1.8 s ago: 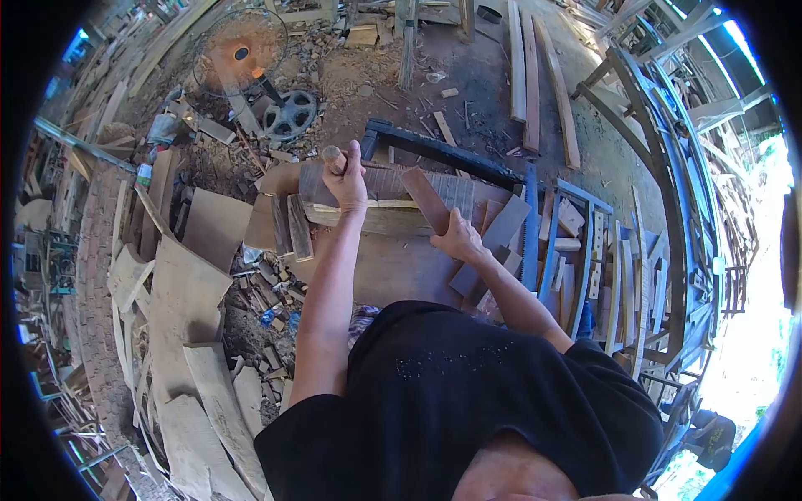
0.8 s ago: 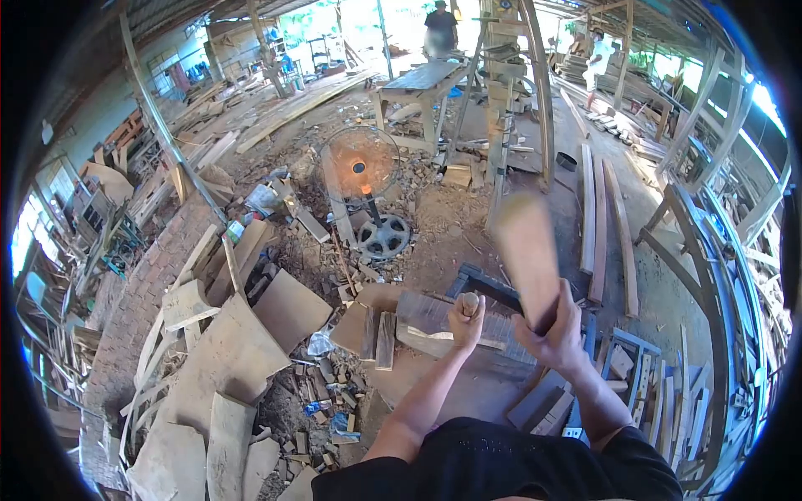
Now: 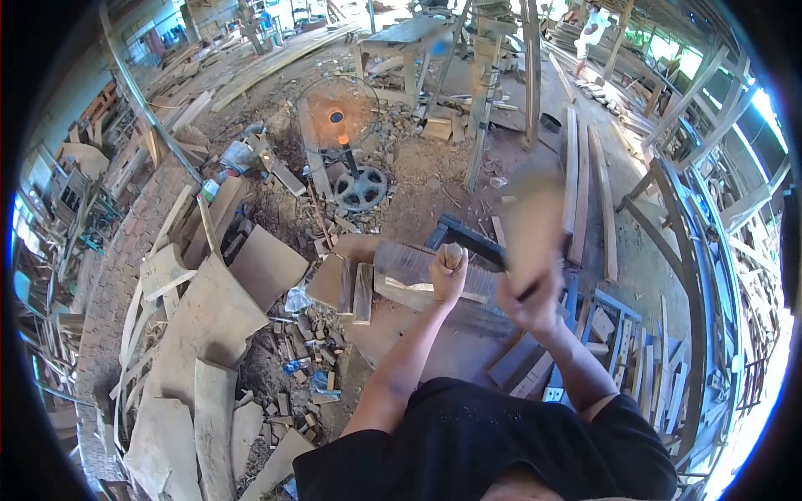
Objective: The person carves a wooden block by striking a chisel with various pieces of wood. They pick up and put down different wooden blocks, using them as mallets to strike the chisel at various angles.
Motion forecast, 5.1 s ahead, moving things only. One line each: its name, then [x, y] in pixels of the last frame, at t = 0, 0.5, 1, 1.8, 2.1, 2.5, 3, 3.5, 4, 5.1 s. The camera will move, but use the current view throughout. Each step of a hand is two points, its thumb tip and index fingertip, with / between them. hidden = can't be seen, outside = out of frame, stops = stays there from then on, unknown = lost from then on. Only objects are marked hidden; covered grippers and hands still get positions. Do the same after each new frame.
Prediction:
wooden-handled chisel: [451, 258] [446, 258] [440, 264] [443, 272] [442, 272] [445, 273] [450, 271] [442, 267] [427, 268] [460, 275]
flat reddish-brown wooden block: [533, 234] [483, 262] [524, 306] [519, 315] stops
left hand: [463, 251]/[453, 263] [460, 250]/[451, 261] [456, 255]/[444, 270] [459, 261]/[449, 274] [456, 261]/[443, 272] [457, 266]/[446, 270] [461, 266]/[451, 267] [459, 260]/[450, 268] [449, 260]/[439, 264] [476, 265]/[467, 271]
right hand: [506, 282]/[526, 257] [500, 307]/[512, 280] [511, 340]/[533, 326] [509, 347]/[533, 332] [499, 346]/[528, 330] [491, 343]/[527, 330] [487, 342]/[525, 331] [496, 346]/[527, 335] [501, 347]/[521, 341] [505, 348]/[524, 339]

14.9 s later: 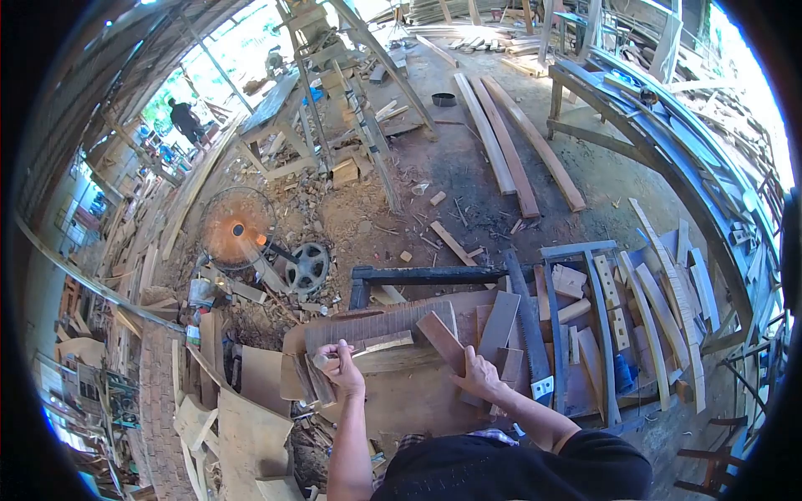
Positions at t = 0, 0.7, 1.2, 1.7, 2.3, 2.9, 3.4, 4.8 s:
wooden-handled chisel: [330, 363] [332, 350] [340, 343] [341, 338] [350, 341] [350, 339] [359, 340] [346, 329]
flat reddish-brown wooden block: [444, 342] [445, 342] [445, 342] [458, 334] [342, 360] [350, 318] [328, 399] [344, 369]
left hand: [340, 341]/[337, 348] [341, 335]/[339, 345] [345, 335]/[336, 340] [347, 331]/[339, 336] [357, 335]/[346, 337] [355, 331]/[345, 335] [365, 336]/[353, 336] [352, 323]/[341, 326]
right hand: [453, 377]/[470, 356] [446, 380]/[467, 353] [438, 379]/[464, 357] [448, 372]/[467, 361] [336, 375]/[353, 352] [353, 378]/[363, 365] [338, 384]/[347, 360] [341, 384]/[348, 352]

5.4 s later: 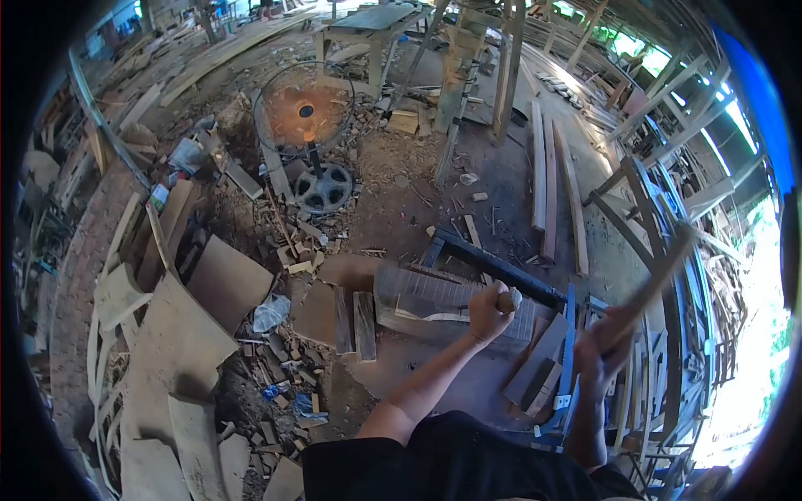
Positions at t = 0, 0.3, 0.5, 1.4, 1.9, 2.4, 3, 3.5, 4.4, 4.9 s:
wooden-handled chisel: [504, 302] [504, 303] [503, 305] [499, 322] [497, 319] [503, 315] [498, 329] [490, 336] [475, 292] [406, 253]
flat reddish-brown wooden block: [645, 291] [546, 297] [580, 347] [517, 345] [518, 346] [517, 345] [507, 364] [506, 360] [508, 347] [510, 343]
pale curved wooden workpiece: [446, 317] [446, 317] [446, 317] [446, 317] [446, 317] [441, 315] [433, 307] [431, 309] [418, 309] [405, 349]
left hand: [513, 296]/[505, 296] [513, 300]/[505, 299] [510, 300]/[503, 301] [509, 312]/[500, 313] [510, 307]/[497, 312] [515, 309]/[503, 309] [498, 338]/[500, 320] [493, 344]/[490, 334] [490, 295]/[483, 297] [423, 242]/[421, 250]
right hand: [576, 336]/[591, 325] [535, 359]/[554, 340] [542, 357]/[567, 338] [502, 378]/[528, 362] [507, 380]/[533, 361] [507, 381]/[533, 359] [486, 377]/[522, 360] [482, 375]/[523, 362] [481, 376]/[521, 365] [486, 366]/[519, 355]

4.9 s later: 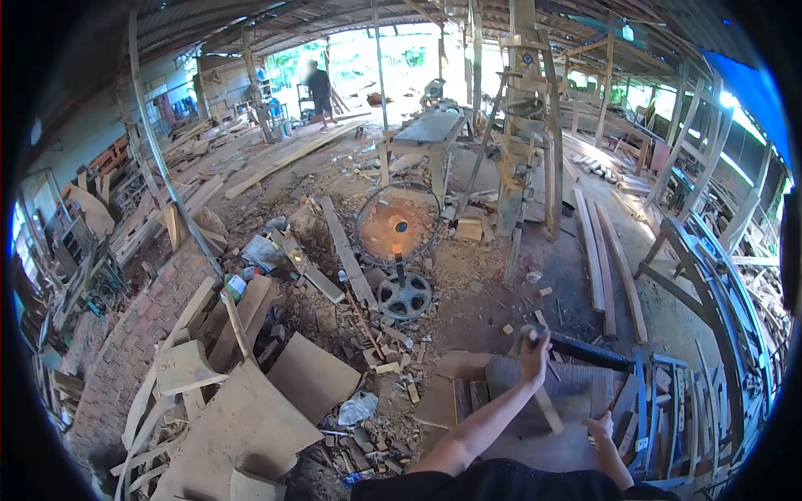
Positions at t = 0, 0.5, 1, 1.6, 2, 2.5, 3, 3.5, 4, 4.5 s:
wooden-handled chisel: [531, 341] [474, 397] [448, 435] [501, 420] [538, 439] [535, 376] [547, 279] hidden hidden hidden
flat reddish-brown wooden block: [599, 401] [474, 197] [431, 226] [512, 392] [546, 409] [542, 355] [554, 266] [630, 402] [531, 276] [489, 258]
pale curved wooden workpiece: [545, 403] [515, 432] [505, 433] [505, 433] [505, 433] [514, 429] [516, 432] [546, 384] [550, 386] [542, 385]
left hand: [545, 331]/[541, 337] [460, 368]/[460, 380] [431, 407]/[433, 419] [492, 402]/[505, 405] [524, 414]/[534, 425] [518, 436]/[521, 424] [520, 434]/[522, 425] [548, 394]/[551, 374] stops
right hand: [582, 422]/[606, 409] [475, 227]/[494, 203] [447, 260]/[459, 235] [516, 422]/[515, 411] [545, 438]/[544, 426] [540, 386]/[546, 375] [556, 303]/[567, 277] [615, 421]/[621, 416] [540, 317]/[552, 283] [500, 294]/[513, 263]

